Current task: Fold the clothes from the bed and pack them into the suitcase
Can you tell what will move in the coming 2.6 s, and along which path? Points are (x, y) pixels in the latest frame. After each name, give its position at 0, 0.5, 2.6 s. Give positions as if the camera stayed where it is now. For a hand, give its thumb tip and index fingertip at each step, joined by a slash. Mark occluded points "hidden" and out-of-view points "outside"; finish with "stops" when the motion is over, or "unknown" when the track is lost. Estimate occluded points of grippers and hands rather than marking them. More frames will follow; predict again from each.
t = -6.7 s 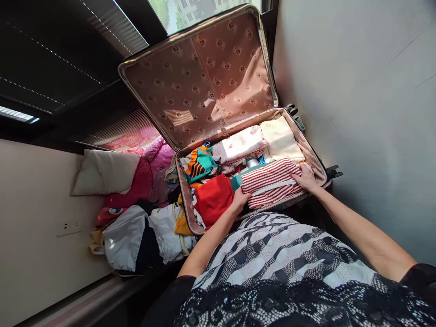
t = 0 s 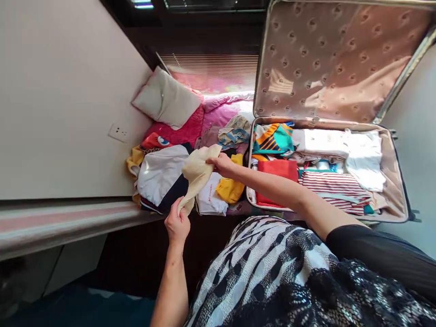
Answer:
cream garment: (198, 170) (351, 161) (375, 179)
left hand: (182, 208)/(183, 199) (297, 176)/(306, 170) (217, 204)/(211, 205)
right hand: (204, 162)/(205, 157) (361, 157)/(360, 149) (293, 173)/(287, 163)

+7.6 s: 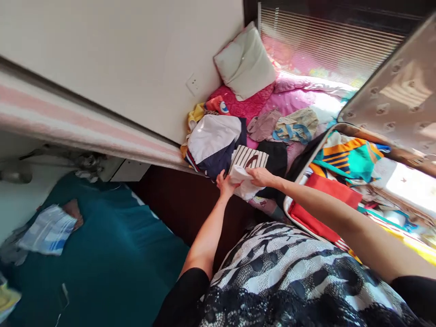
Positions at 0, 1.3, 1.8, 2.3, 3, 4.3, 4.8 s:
white shirt with pink lettering: (244, 181) (317, 180) (327, 181) stops
striped bag with brown handles: (249, 160) (249, 160) (249, 160) (245, 170) (242, 176) (244, 214) (343, 220)
left hand: (238, 185)/(233, 176) (317, 213)/(317, 193) unknown
right hand: (252, 181)/(247, 175) (314, 184)/(314, 171) (303, 167)/(305, 152) (250, 160)/(254, 151) (252, 179)/(249, 179) (274, 211)/(257, 194) (397, 250)/(370, 230)

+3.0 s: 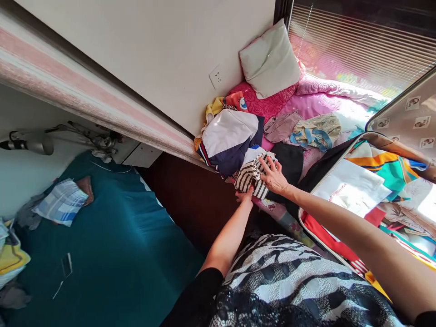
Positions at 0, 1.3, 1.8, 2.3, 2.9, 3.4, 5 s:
striped bag with brown handles: (255, 175) (258, 214) (375, 243) (429, 245) (422, 242) stops
right hand: (265, 180)/(262, 180) (293, 216)/(273, 195) (435, 283)/(398, 254) outside (397, 259)/(401, 243) (403, 262)/(411, 248) (368, 228)/(372, 218)

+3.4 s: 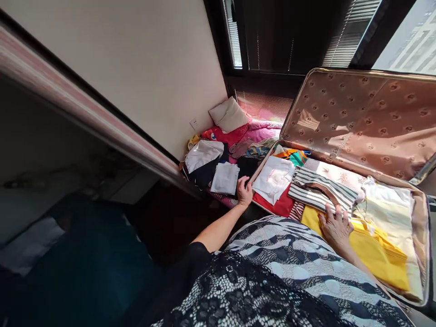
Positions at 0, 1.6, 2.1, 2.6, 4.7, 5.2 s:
printed cream bag with blue straps: (261, 148) (262, 146) (251, 166) (229, 206) (350, 209) (356, 206)
left hand: (249, 185)/(250, 179) (255, 141)/(255, 142) unknown
right hand: (322, 214)/(326, 204) (298, 197)/(303, 193) (289, 194)/(301, 179) (230, 224)/(232, 207) unknown

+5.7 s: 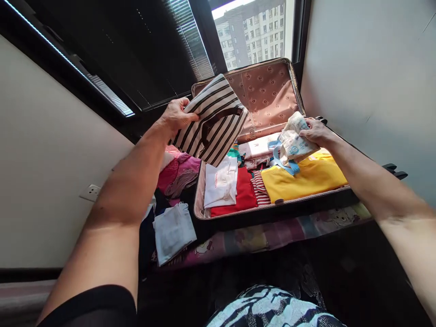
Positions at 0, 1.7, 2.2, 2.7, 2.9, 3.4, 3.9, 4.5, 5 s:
striped bag with brown handles: (213, 121) (202, 142) (229, 144) (260, 155) stops
printed cream bag with blue straps: (293, 143) hidden (263, 159) hidden hidden hidden hidden hidden hidden
left hand: (199, 119)/(195, 113) (189, 140)/(186, 133) (212, 136)/(214, 129) (253, 152)/(252, 143) (261, 164)/(255, 147) (264, 166)/(259, 153) (176, 220)/(182, 214) (198, 242)/(183, 229) (186, 242)/(183, 229)

